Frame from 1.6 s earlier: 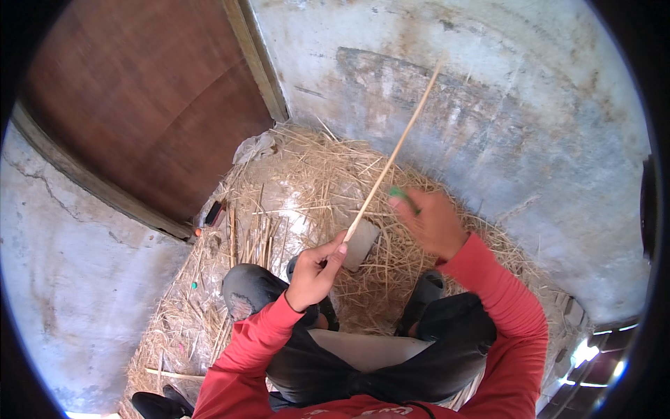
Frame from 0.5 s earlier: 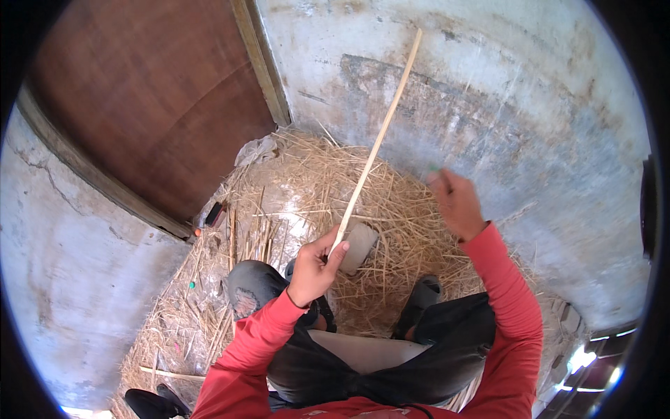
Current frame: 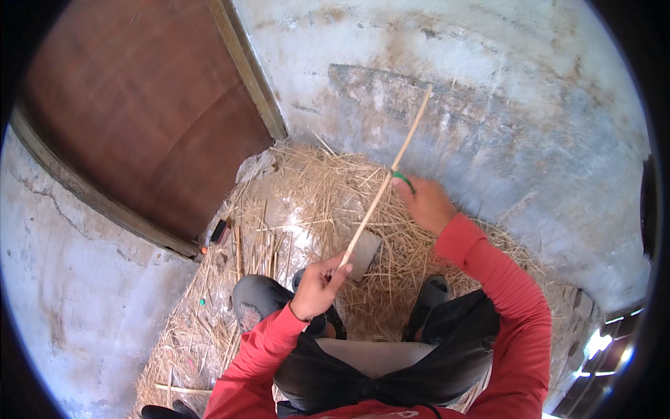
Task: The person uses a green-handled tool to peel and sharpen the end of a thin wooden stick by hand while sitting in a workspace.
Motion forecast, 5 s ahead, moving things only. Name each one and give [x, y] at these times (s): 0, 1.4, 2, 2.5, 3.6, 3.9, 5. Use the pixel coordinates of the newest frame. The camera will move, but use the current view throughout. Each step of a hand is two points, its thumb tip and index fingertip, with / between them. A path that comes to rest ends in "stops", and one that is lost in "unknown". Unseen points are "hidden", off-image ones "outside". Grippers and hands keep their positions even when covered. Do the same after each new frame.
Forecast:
thin wooden stick: [375, 204] [361, 185] [375, 225] [352, 277] [395, 210] [384, 196] [364, 214]
green-handled knife: [404, 181] [362, 240] [417, 172] [503, 153] [428, 195] [392, 232] [520, 173]
left hand: [348, 268]/[351, 254] [336, 267]/[342, 249] [345, 291]/[355, 279] [304, 358]/[317, 349] [370, 257]/[383, 239] [364, 239]/[374, 221] [329, 279]/[342, 260]
right hand: [387, 193]/[396, 200] [358, 243]/[370, 236] [411, 173]/[423, 182] [494, 147]/[498, 160] [405, 214]/[411, 205] [385, 240]/[396, 242] [518, 171]/[518, 180]

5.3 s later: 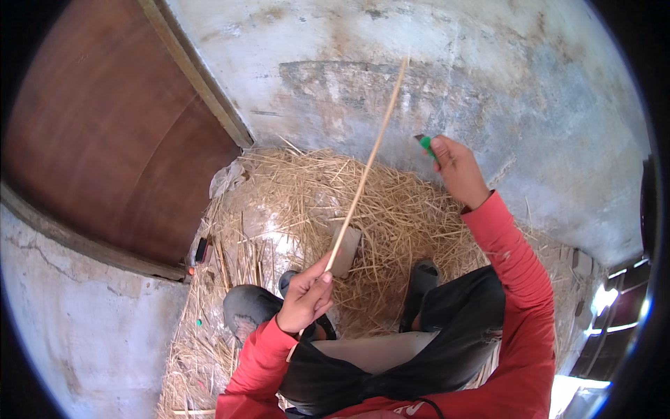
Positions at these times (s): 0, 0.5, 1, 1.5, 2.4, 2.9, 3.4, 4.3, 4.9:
thin wooden stick: [353, 209] [374, 216] [361, 204] [351, 204] [280, 192] [332, 222] [351, 208] [359, 210] [332, 239]
green-handled knife: [429, 148] [426, 141] [375, 196] [370, 168] [347, 251] [406, 180] [438, 154] [365, 210] [363, 200]
left hand: [329, 276]/[338, 249] [355, 272]/[360, 242] [347, 264]/[349, 236] [338, 257]/[341, 230] [318, 234]/[311, 220] [307, 240]/[303, 229] [328, 235]/[336, 217] [350, 242]/[359, 222] [334, 252]/[336, 233]
right hand: [433, 142]/[433, 157] [422, 143]/[429, 161] [377, 191]/[393, 197] [365, 182]/[376, 190] [340, 265]/[337, 249] [418, 179]/[400, 172] [418, 159]/[425, 146] [360, 222]/[366, 216] [355, 206]/[369, 205]

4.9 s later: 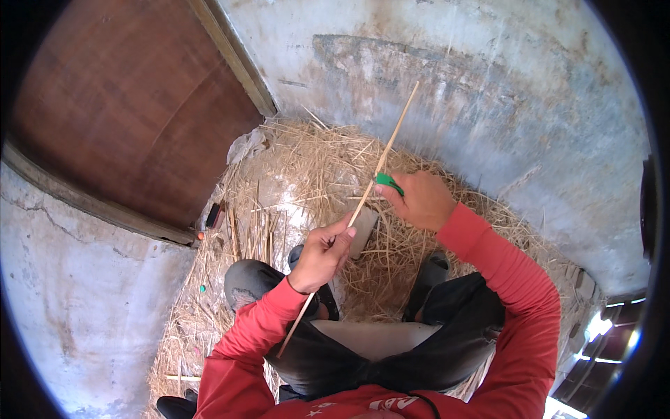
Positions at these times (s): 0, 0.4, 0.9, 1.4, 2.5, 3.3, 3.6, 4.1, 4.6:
thin wooden stick: [353, 219] [351, 223] [347, 219] [345, 229] [348, 243] [355, 247] [339, 281] [361, 241] [346, 219]
green-handled knife: [389, 183] [397, 167] [384, 176] [392, 169] [413, 131] [442, 124] [526, 121] [425, 134] [389, 179]
left hand: [354, 233]/[358, 214] [348, 237]/[358, 219] [338, 239]/[354, 223] [340, 240]/[356, 226] [347, 254]/[357, 236] [352, 258]/[365, 239] [333, 294]/[350, 277] [339, 272]/[362, 257] [352, 206]/[367, 183]
right hand: [381, 188]/[394, 189] [386, 174]/[400, 173] [377, 184]/[385, 195] [380, 176]/[393, 178] [408, 136]/[419, 153] [436, 124]/[442, 129] [507, 117]/[508, 128] [407, 135]/[405, 147] [379, 187]/[385, 191]

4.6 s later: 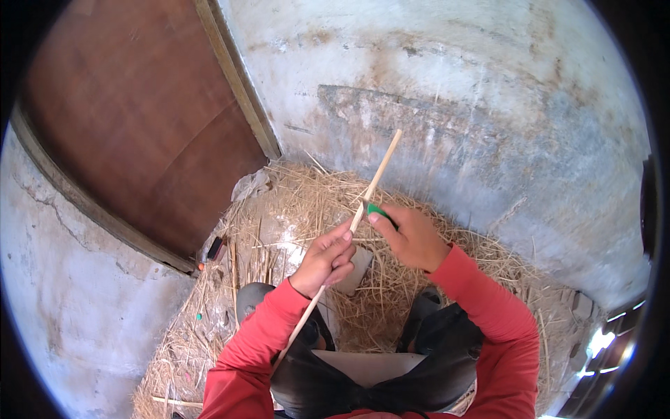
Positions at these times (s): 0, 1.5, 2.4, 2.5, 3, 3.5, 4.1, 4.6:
thin wooden stick: [343, 248] [333, 264] [328, 261] [334, 259] [336, 272] [334, 274] [325, 274] [329, 263]
green-handled knife: [381, 214] [373, 213] [371, 230] [357, 243] [397, 192] [396, 194] [364, 235] [391, 208]
left hand: [349, 236]/[363, 218] [336, 255]/[348, 239] [337, 253]/[342, 235] [344, 255]/[347, 236] [348, 265]/[351, 247] [345, 265]/[351, 248] [337, 271]/[342, 254] [334, 258]/[346, 244]
right hand: [372, 220]/[378, 225] [363, 225]/[375, 224] [365, 233]/[371, 235] [352, 247]/[359, 248] [387, 196]/[396, 208] [385, 199]/[397, 207] [376, 217]/[388, 213] [385, 212]/[394, 220]

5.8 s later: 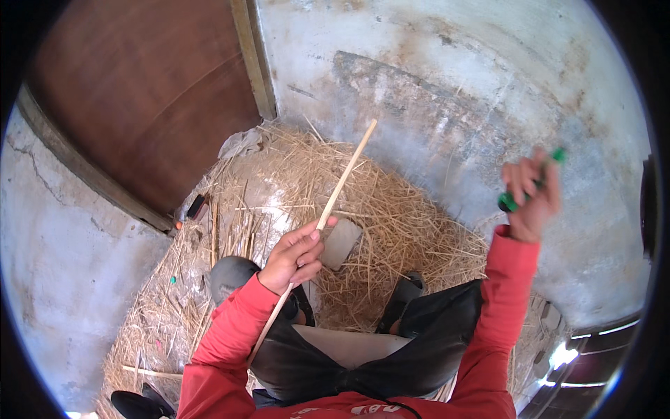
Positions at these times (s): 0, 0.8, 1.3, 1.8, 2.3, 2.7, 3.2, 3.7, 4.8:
thin wooden stick: [313, 239] [332, 237] [336, 240] [341, 245] [354, 259] [332, 244] [333, 260] [345, 257] [332, 256]
green-handled knife: [531, 181] [537, 364] [538, 362] [437, 181] [444, 156] [399, 207] [450, 158] [452, 167] [379, 221]
left hand: [317, 233]/[336, 221] [335, 218]/[356, 209] [340, 218]/[360, 211] [351, 226]/[357, 203] [355, 261]/[369, 237] [344, 236]/[350, 213] [348, 256]/[355, 234] [353, 257]/[366, 239] [354, 237]/[359, 213]

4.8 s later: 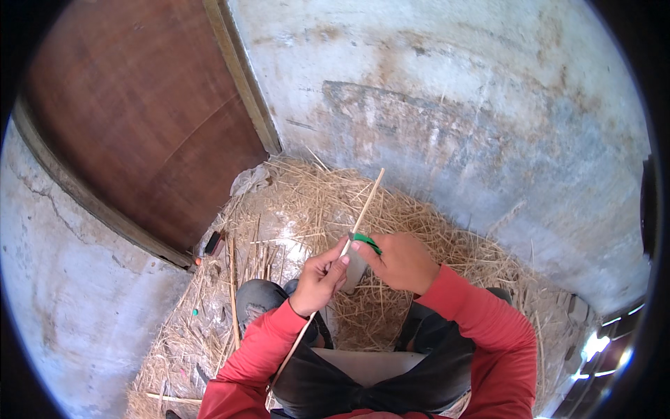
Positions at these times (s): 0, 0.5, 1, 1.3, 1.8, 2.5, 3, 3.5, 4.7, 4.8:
thin wooden stick: [328, 280] [323, 279] [321, 290] [321, 283] [323, 282] [322, 295] [324, 291] [320, 298] [322, 289] [319, 291]
green-handled knife: [366, 242] [407, 205] [382, 203] [394, 218] [428, 186] [370, 237] [440, 179] [367, 245] [351, 273] [355, 256]
left hand: [346, 260]/[349, 237] [340, 271]/[345, 246] [339, 275]/[344, 251] [334, 270]/[341, 247] [331, 272]/[344, 255] [337, 268]/[351, 268] [330, 271]/[349, 267] [331, 269]/[349, 261] [327, 267]/[343, 252] [327, 268]/[341, 253]
right hand: [359, 246]/[380, 251] [393, 208]/[398, 219] [381, 201]/[396, 214] [384, 224]/[396, 231] [419, 191]/[420, 202] [363, 240]/[373, 242] [439, 179]/[436, 197] [356, 257]/[368, 257] [345, 274]/[356, 273] [350, 256]/[360, 256]

